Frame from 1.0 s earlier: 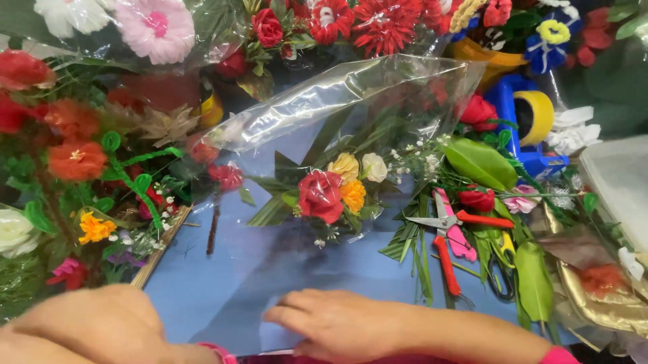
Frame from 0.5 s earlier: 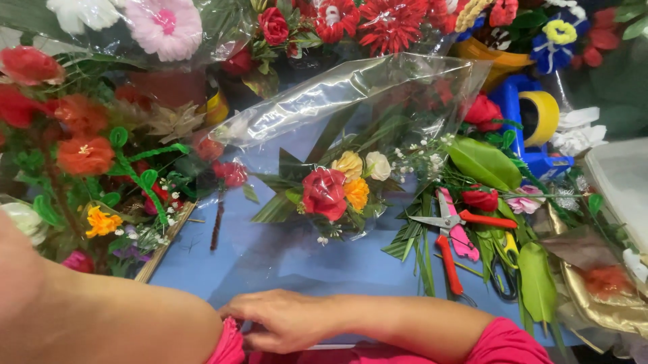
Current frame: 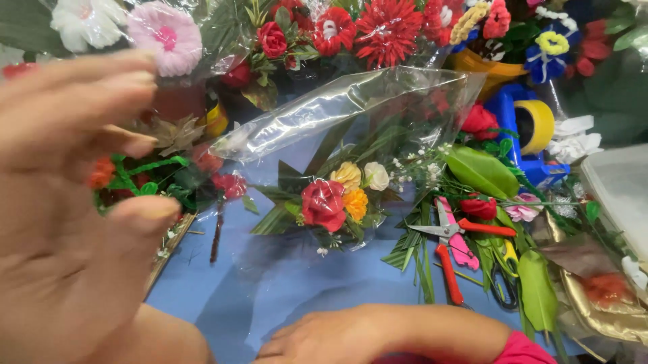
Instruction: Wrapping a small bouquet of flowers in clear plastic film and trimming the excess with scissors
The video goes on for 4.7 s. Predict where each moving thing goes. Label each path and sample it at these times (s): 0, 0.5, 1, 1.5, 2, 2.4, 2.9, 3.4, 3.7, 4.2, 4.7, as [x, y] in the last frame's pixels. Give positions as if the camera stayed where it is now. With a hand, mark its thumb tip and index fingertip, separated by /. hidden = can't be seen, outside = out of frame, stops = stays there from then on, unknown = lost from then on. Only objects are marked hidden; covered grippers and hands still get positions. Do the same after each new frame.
clear plastic film: [332, 170] [332, 170] [329, 168] [331, 159] stops
left hand: [181, 185]/[152, 100] [193, 228]/[176, 207] [212, 204]/[202, 187] [227, 172]/[228, 167] [227, 162]/[225, 160] [244, 175]/[234, 155] [221, 171]/[217, 169] [222, 187]/[221, 182] [219, 191]/[230, 185] [244, 218]/[244, 218] [236, 214]/[236, 210]
right hand: outside [339, 313]/[329, 303] [314, 291]/[297, 255] [305, 279]/[290, 243] [305, 281]/[290, 245] [301, 301]/[283, 266] [283, 323]/[267, 298] [251, 282]/[236, 258] [250, 272]/[236, 246] [255, 289]/[240, 261] [276, 302]/[274, 285]

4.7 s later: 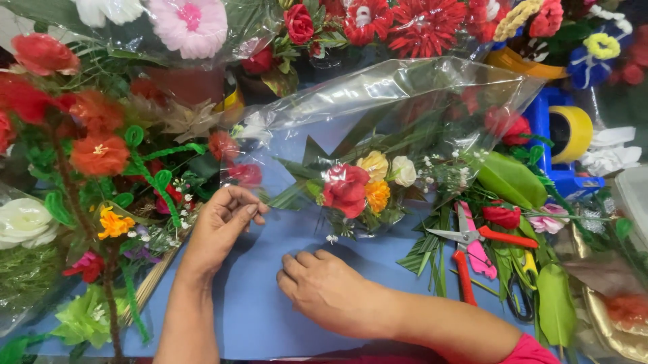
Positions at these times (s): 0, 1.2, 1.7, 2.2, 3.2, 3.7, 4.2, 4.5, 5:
left hand: [255, 207]/[255, 202] [269, 221]/[266, 213] [259, 211]/[264, 205] [266, 208]/[258, 200] [268, 196]/[264, 190] [274, 196]/[268, 188] [273, 193]/[267, 185] stops
right hand: [293, 300]/[291, 282] [334, 282]/[337, 266] [294, 249]/[300, 235] [297, 254]/[294, 222] [294, 263]/[293, 231] [294, 267]/[292, 236] [299, 274]/[299, 247] [380, 278]/[380, 257] [602, 172]/[608, 178]

